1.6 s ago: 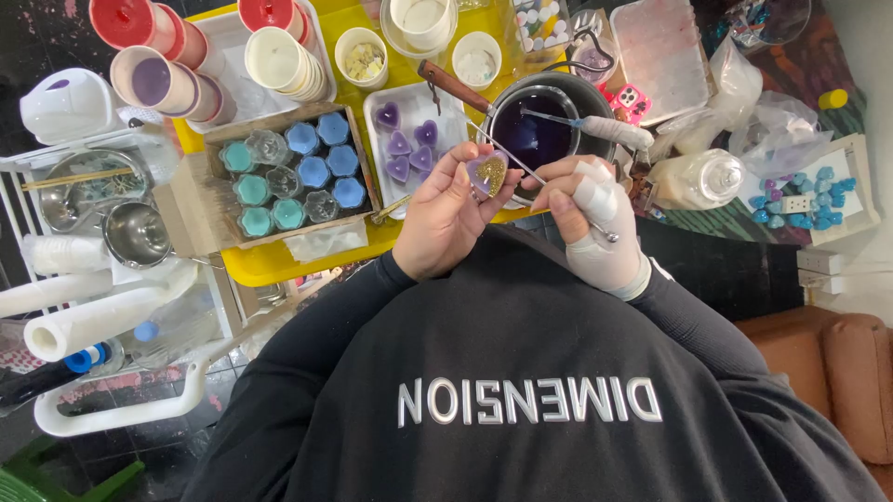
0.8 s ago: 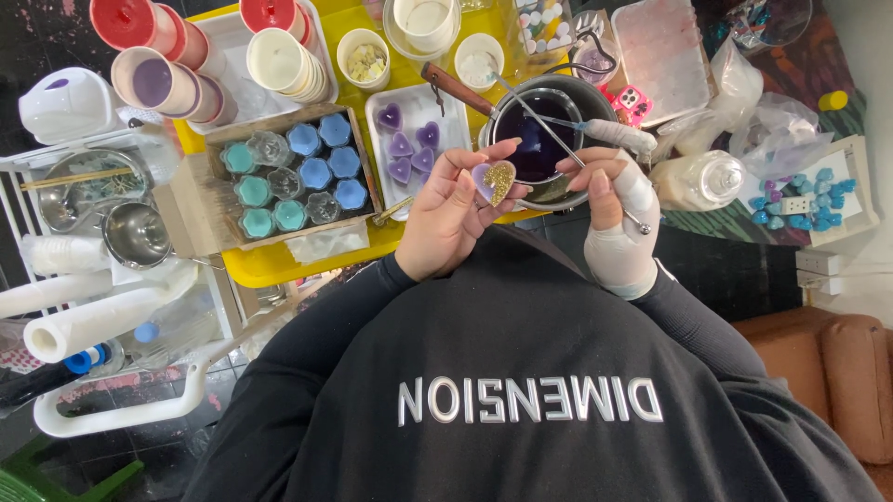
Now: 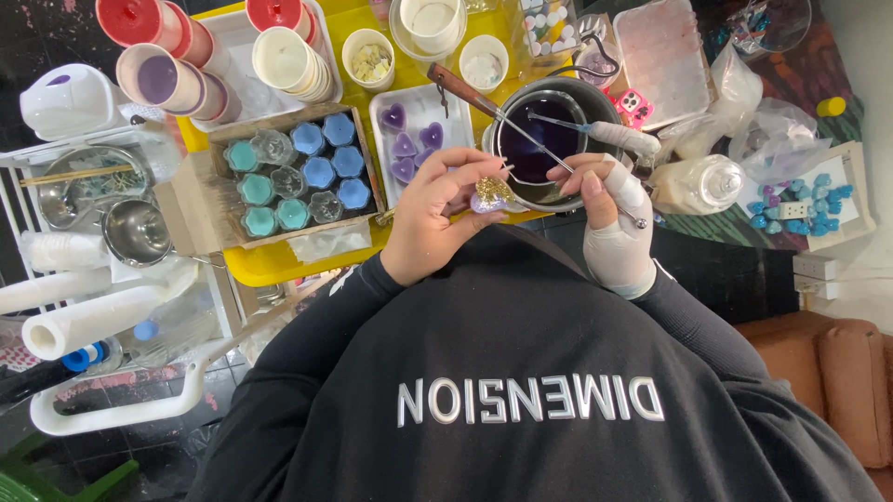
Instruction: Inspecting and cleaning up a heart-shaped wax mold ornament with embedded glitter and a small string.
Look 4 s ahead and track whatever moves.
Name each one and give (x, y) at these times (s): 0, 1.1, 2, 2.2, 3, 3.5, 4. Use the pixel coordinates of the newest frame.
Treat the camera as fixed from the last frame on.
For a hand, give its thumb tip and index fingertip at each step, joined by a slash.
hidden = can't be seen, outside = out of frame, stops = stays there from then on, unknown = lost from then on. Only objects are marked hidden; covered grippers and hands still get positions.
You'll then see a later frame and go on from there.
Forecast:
purple wax heart with gold glitter: (490, 194) (478, 188) (476, 187) (474, 184) stops
long thin steel spatula: (558, 160) (542, 191) (536, 189) (544, 180) (537, 192) (544, 181) (545, 178)
left hand: (497, 214)/(501, 166) (502, 201)/(469, 176) (505, 200)/(463, 176) (505, 198)/(460, 174) (501, 194)/(461, 175) (499, 190)/(462, 175) (499, 187)/(464, 174)
right hand: (590, 181)/(569, 192) (561, 208)/(548, 218) (560, 205)/(545, 216) (563, 202)/(550, 212) (553, 209)/(541, 219) (560, 200)/(547, 211) (560, 200)/(548, 211)

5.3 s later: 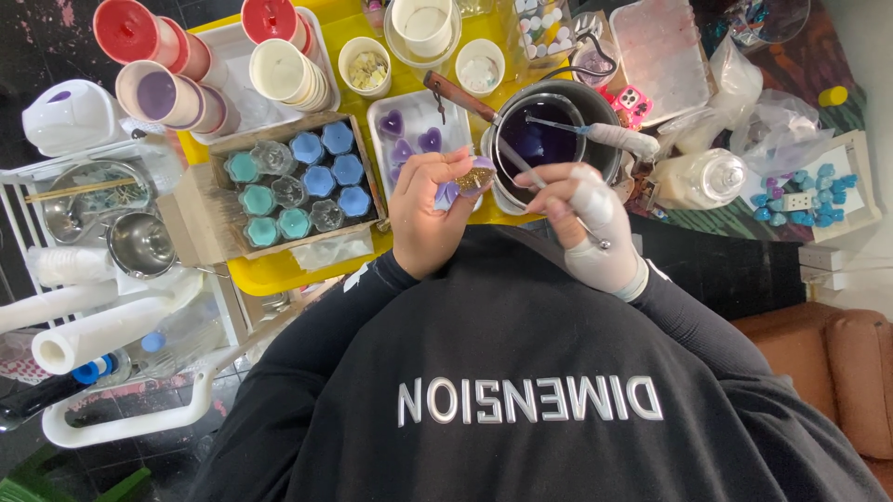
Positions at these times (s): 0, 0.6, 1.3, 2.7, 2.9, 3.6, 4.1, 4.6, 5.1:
purple wax heart with gold glitter: (474, 177) (481, 178) (481, 181) (487, 184) (498, 203) (484, 199) (466, 183) stops
long thin steel spatula: (536, 179) (524, 191) (524, 192) (578, 157) (587, 132) (556, 153) (539, 183) (525, 195) (529, 189)
left hand: (481, 183)/(463, 165) (482, 184)/(478, 161) (484, 189)/(478, 160) (492, 200)/(467, 137) (501, 225)/(505, 175) (497, 214)/(475, 159) (489, 186)/(451, 159) (487, 183)/(465, 164) (485, 185)/(470, 164)
right hand: (551, 199)/(536, 208) (536, 213)/(526, 216) (532, 214)/(524, 218) (564, 184)/(552, 195) (603, 168)/(585, 173) (554, 203)/(559, 191) (562, 223)/(547, 227) (549, 219)/(538, 232) (547, 216)/(536, 225)

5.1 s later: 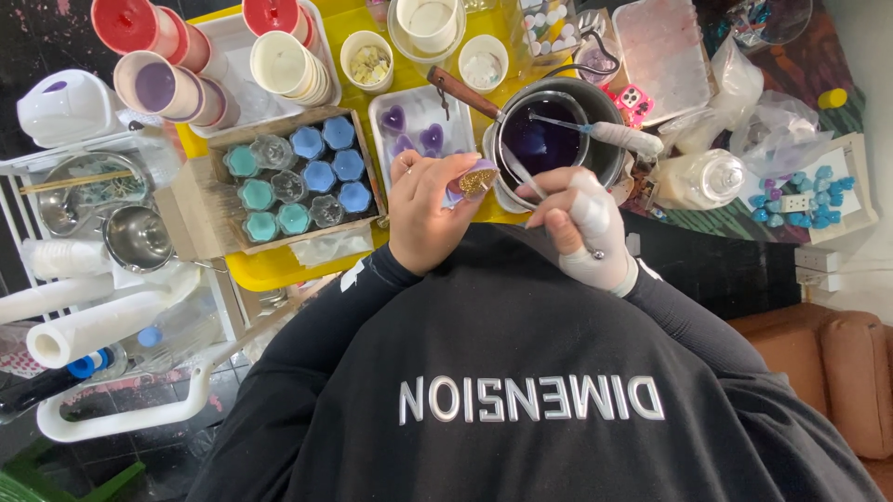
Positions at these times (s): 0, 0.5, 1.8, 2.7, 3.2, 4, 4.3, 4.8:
purple wax heart with gold glitter: (474, 180) (472, 180) (355, 214) (376, 224) (416, 215) (436, 222) stops
long thin steel spatula: (533, 185) (529, 188) (362, 242) stops
small gold spoon: hidden hidden (399, 208) (422, 208) (473, 216) (462, 235) (457, 238) (454, 232)
left hand: (487, 181)/(473, 160) (486, 182)/(467, 160) (383, 230)/(314, 187) (402, 239)/(349, 194) (437, 236)/(392, 181) (455, 247)/(414, 184) stops
right hand: (550, 212)/(538, 222) (546, 213)/(540, 225) (425, 223)/(418, 214) (428, 205)/(431, 200) (467, 233)/(470, 208) (475, 243)/(461, 234) (471, 248)/(456, 239) (473, 249)/(449, 241)

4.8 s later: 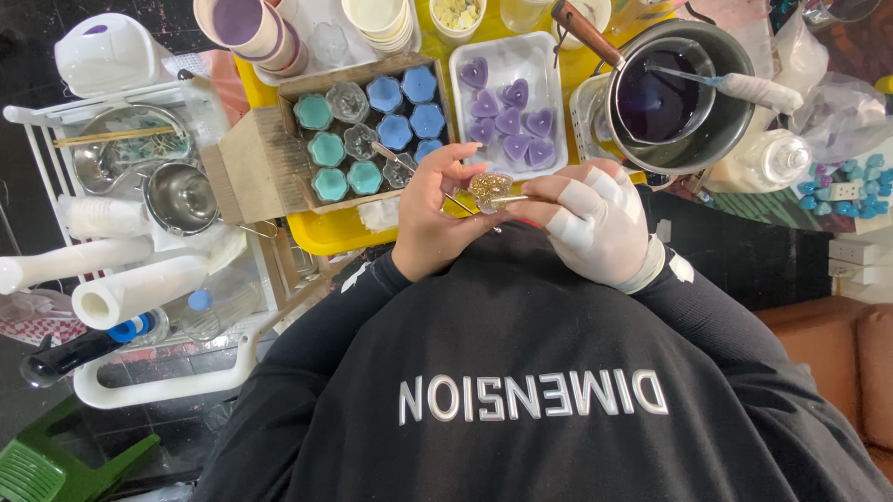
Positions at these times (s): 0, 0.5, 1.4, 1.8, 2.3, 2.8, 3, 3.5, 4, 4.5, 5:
purple wax heart with gold glitter: (490, 191) (490, 190) (464, 183) (428, 187) (427, 194) (460, 174) (482, 170) (486, 156) (495, 158) (495, 156) (501, 154)
long thin steel spatula: (446, 195) (446, 195) (446, 195) (446, 195) (446, 195) (429, 194) (438, 180) (605, 111) (623, 149) (634, 120) (625, 124)
small gold spoon: (516, 198) (518, 200) (525, 180) (471, 182) (467, 177) hidden hidden hidden hidden hidden hidden
left hand: (508, 216)/(470, 149) (507, 217)/(469, 150) (488, 207)/(443, 150) (454, 206)/(401, 159) (451, 214)/(402, 166) (481, 199)/(436, 139) (502, 198)/(461, 135) (510, 174)/(469, 125) (524, 168)/(476, 131) (527, 168)/(478, 129) (531, 162)/(484, 128)
right hand: (531, 218)/(513, 206) (530, 208)/(523, 195) (536, 180)/(530, 169) (489, 183)/(483, 177) (478, 190)/(475, 175) (492, 213)/(476, 212) (481, 216)/(469, 191) (626, 147)/(592, 153) (639, 200)/(600, 203) (636, 192)/(601, 192) (625, 191)/(598, 199)

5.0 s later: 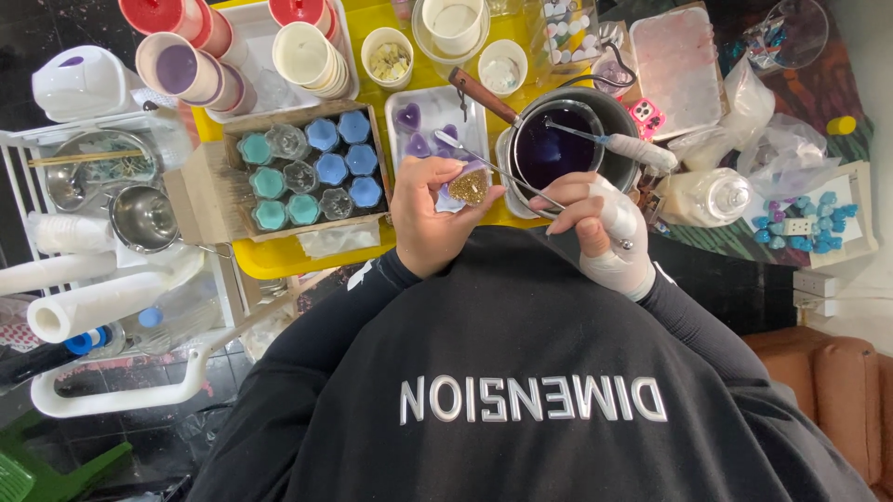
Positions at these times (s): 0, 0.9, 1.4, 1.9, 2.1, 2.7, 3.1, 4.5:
long thin steel spatula: (533, 190) (543, 172) (538, 190) (539, 182) (538, 185) (539, 180) (533, 178) (555, 175)
right hand: (580, 225)/(559, 230) (580, 222)/(560, 221) (569, 232)/(550, 230) (570, 227)/(552, 226) (564, 229)/(546, 229) (560, 229)/(542, 230) stops

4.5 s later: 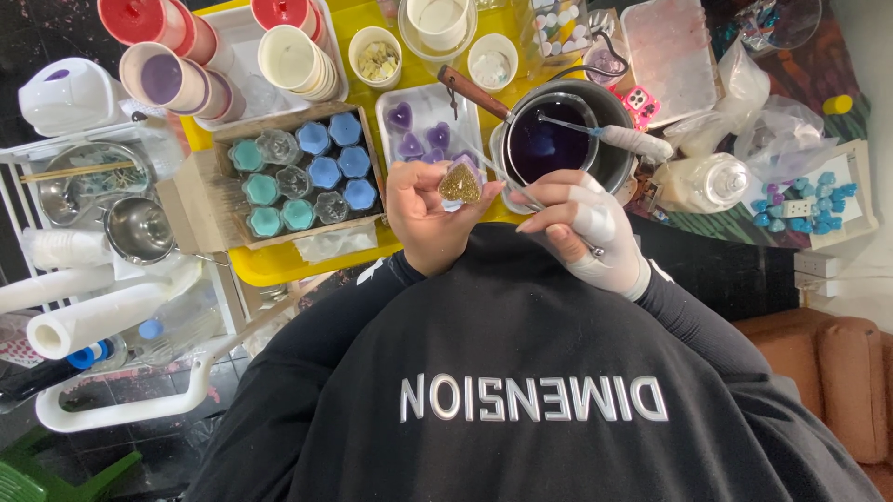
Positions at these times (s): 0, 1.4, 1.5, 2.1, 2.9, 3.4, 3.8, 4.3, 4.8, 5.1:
purple wax heart with gold glitter: (460, 181) (475, 178) (477, 178) (479, 176) (484, 182) (476, 182) stops
long thin steel spatula: (516, 188) (535, 187) (536, 184) (539, 178) (554, 154) (537, 174) (526, 181) (526, 186) (521, 193) (535, 184)
left hand: (497, 191)/(441, 170) (491, 188)/(466, 159) (494, 189)/(467, 158) (497, 187)/(470, 152) (479, 205)/(479, 162) (443, 161)/(490, 151) (451, 155)/(490, 160) (453, 155)/(490, 160) (454, 156)/(492, 162) (447, 154)/(490, 161)
right hand: (543, 229)/(531, 226) (561, 221)/(542, 222) (561, 219)/(545, 218) (558, 211)/(542, 209) (592, 198)/(567, 199) (580, 217)/(557, 218) (560, 224)/(542, 223) (554, 223)/(538, 220) (547, 225)/(532, 218) (554, 218)/(538, 213)

